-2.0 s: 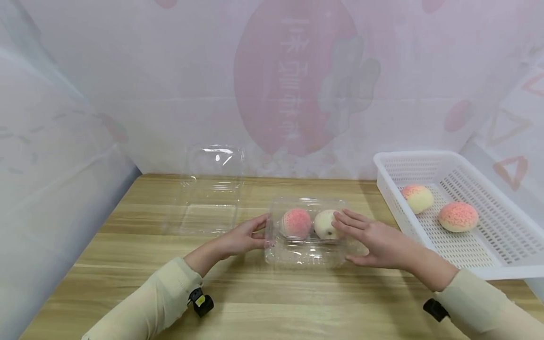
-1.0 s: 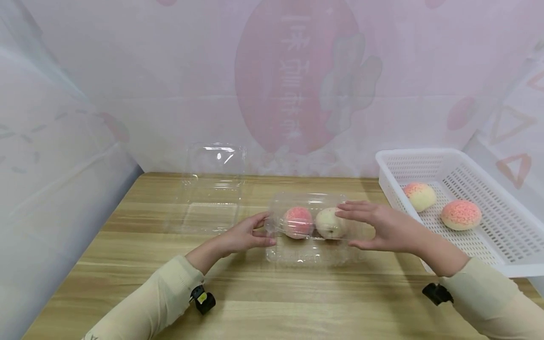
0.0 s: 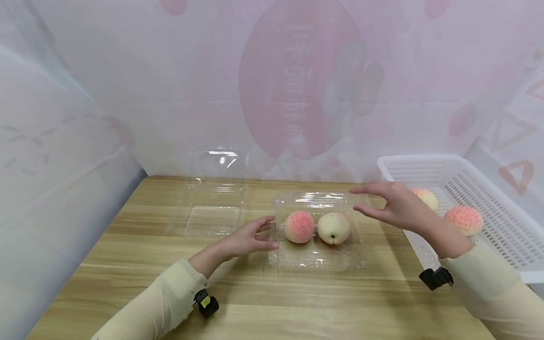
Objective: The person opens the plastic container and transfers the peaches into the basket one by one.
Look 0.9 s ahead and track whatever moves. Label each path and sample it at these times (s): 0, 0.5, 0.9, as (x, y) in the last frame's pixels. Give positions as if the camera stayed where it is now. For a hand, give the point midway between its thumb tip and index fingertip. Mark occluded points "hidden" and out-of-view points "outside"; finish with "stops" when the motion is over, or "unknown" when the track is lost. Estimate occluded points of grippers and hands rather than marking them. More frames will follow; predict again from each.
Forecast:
right hand: (346, 201) (346, 187) (343, 175)

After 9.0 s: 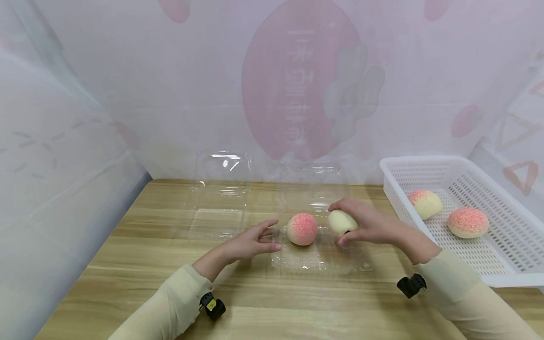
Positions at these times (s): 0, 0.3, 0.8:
pale yellow peach: (343, 224) (348, 219) (365, 210)
right hand: (326, 227) (330, 222) (346, 214)

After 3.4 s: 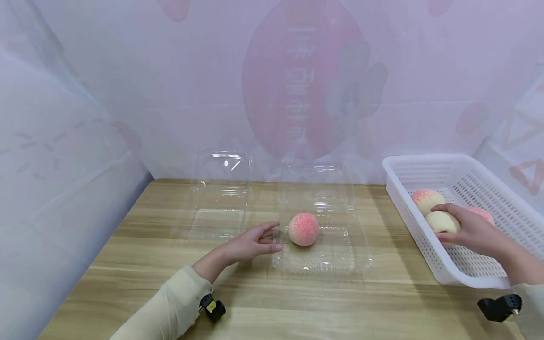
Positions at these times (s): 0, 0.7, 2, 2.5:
pale yellow peach: (443, 226) (441, 233) (447, 237) (447, 237)
right hand: (423, 224) (417, 232) (423, 217) (424, 181)

